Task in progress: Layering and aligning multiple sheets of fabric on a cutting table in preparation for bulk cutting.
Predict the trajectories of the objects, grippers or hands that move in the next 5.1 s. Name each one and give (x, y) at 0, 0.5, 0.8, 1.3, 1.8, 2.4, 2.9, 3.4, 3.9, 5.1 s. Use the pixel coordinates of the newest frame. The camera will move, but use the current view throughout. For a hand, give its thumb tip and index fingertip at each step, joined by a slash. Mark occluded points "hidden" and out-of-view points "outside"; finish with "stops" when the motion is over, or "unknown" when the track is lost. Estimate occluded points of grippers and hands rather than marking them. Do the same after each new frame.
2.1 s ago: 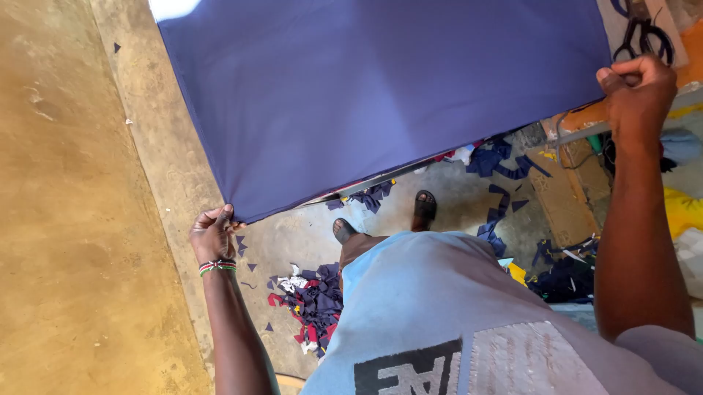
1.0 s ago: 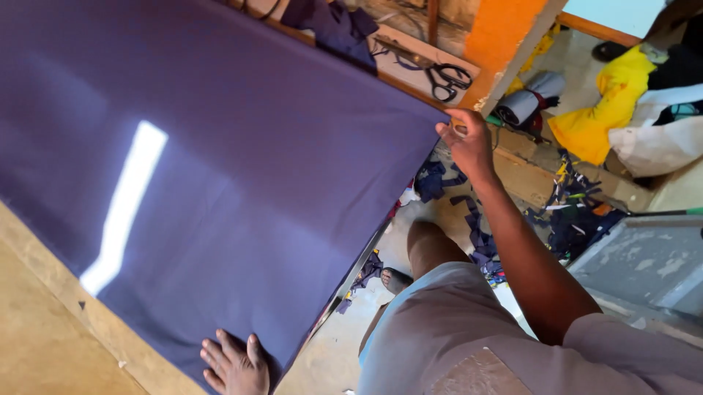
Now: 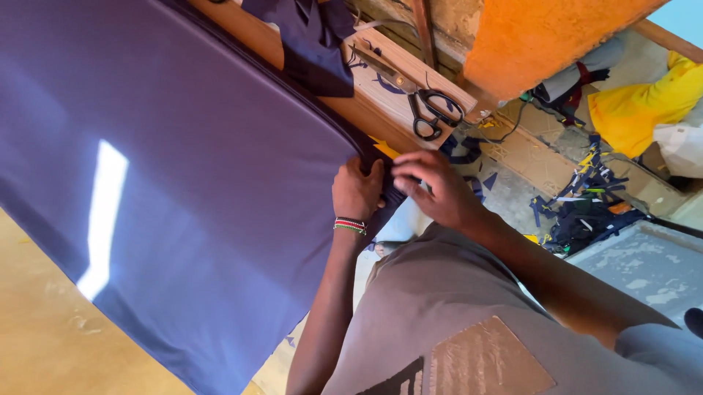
navy blue fabric sheet: (170, 170) (170, 179) (171, 180) (174, 182) (178, 186) (180, 189) (183, 192) (181, 195) (184, 197) (189, 202)
left hand: (384, 161)/(372, 177) (381, 164)/(378, 180) (384, 162)/(372, 177) (372, 175)/(370, 190) (368, 177)/(363, 195) (366, 178)/(361, 195) (367, 179)/(358, 199) (364, 181)/(360, 198) (364, 181)/(364, 195) (359, 185)/(360, 186)
right hand: (399, 183)/(395, 175) (399, 181)/(404, 172) (395, 183)/(401, 187) (380, 172)/(377, 165) (372, 171)/(373, 167) (382, 169)/(371, 155) (380, 173)/(374, 155) (378, 173)/(371, 160) (375, 174)/(369, 167) (366, 184)/(367, 171)

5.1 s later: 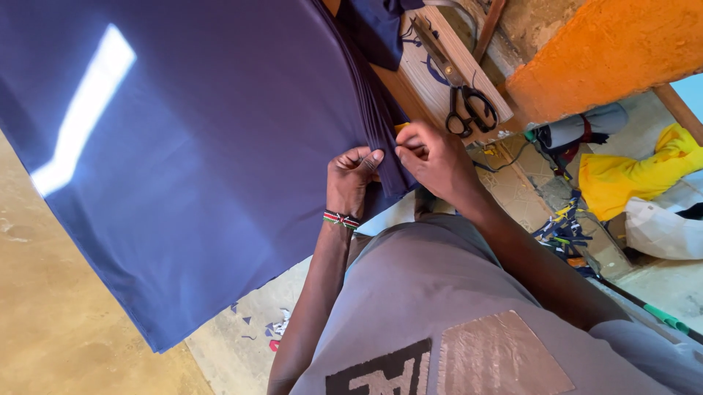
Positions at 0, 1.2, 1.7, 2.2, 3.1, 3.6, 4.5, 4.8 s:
navy blue fabric sheet: (187, 121) (194, 134) (191, 141) (194, 137) (162, 105) stops
left hand: (382, 151)/(381, 154) (380, 155)/(380, 158) (378, 160)/(380, 161) (379, 158)/(382, 159) (121, 301)/(115, 292) (74, 352)/(85, 334) (135, 366)/(124, 358) outside
right hand: (395, 149)/(399, 137) (388, 161)/(391, 155) (389, 163)/(389, 158) (392, 162)/(396, 147) (297, 275)/(263, 277) outside outside outside/(87, 389)

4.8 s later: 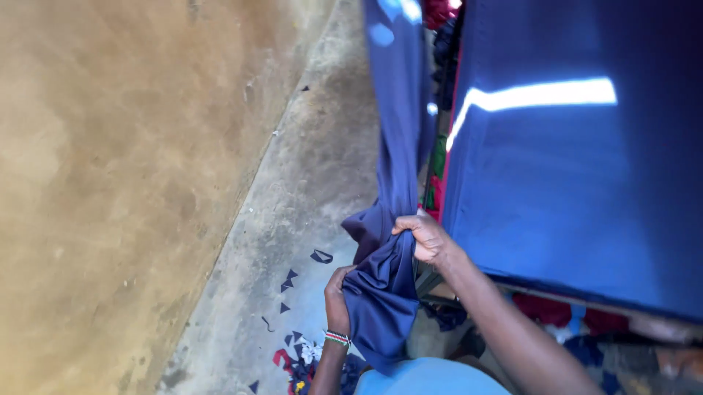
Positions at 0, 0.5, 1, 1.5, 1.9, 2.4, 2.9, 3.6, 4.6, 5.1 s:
navy blue fabric sheet: (398, 137) (507, 157) (446, 162) (460, 161) (371, 117) (342, 104) (387, 135) (379, 155) (372, 153) (375, 107)
left hand: (350, 279)/(353, 262) (377, 299)/(385, 270) (378, 313)/(388, 310) (374, 286)/(382, 283) (386, 253)/(383, 240) (355, 237)/(360, 235) (363, 231)/(366, 230) (252, 269)/(253, 263) (291, 247)/(292, 248) (377, 261)/(375, 273)
right hand: (393, 234)/(400, 225) (427, 254)/(424, 239) (469, 325)/(447, 300) (449, 313)/(438, 299) (368, 280)/(379, 281) (376, 267)/(377, 269) (426, 264)/(429, 264) (528, 280)/(534, 274) (455, 289)/(460, 284) (388, 281)/(398, 288)

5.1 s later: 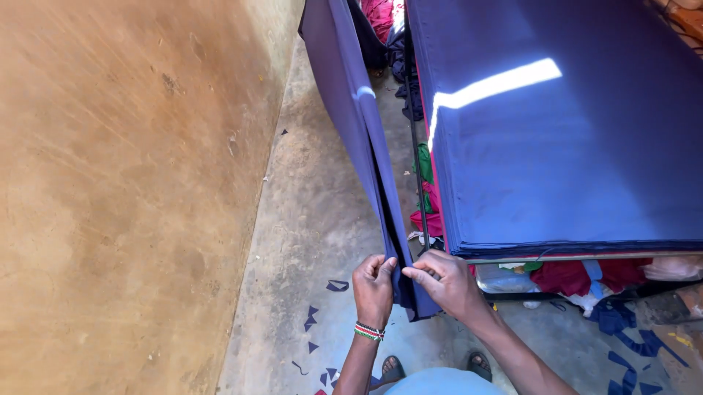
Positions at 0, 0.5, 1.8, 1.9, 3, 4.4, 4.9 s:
navy blue fabric sheet: (357, 115) (369, 100) (382, 157) (383, 160) (399, 144) (242, 147) (405, 129)
left hand: (392, 257)/(393, 268) (382, 245)/(383, 244) (393, 239)/(398, 237) (392, 240)/(398, 239) (385, 252)/(395, 248) unknown
right hand: (406, 270)/(417, 275) (403, 259)/(407, 262) (402, 245)/(402, 240) (401, 245)/(400, 241) (394, 266)/(403, 273) (406, 276)/(404, 278) (633, 218)/(644, 228)

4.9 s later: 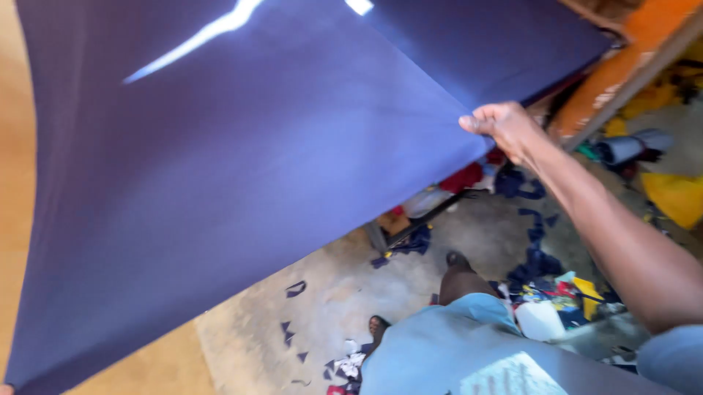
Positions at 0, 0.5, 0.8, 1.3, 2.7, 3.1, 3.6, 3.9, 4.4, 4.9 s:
navy blue fabric sheet: (236, 137) (388, 44) (423, 40) (426, 48) (437, 76) (401, 71) (390, 33) outside outside outside
right hand: (464, 123)/(475, 127) (570, 41)/(579, 41) (586, 26)/(592, 23) (593, 29)/(598, 26) (595, 51)/(602, 44) (595, 50)/(601, 49) (599, 32)/(604, 36) outside outside outside

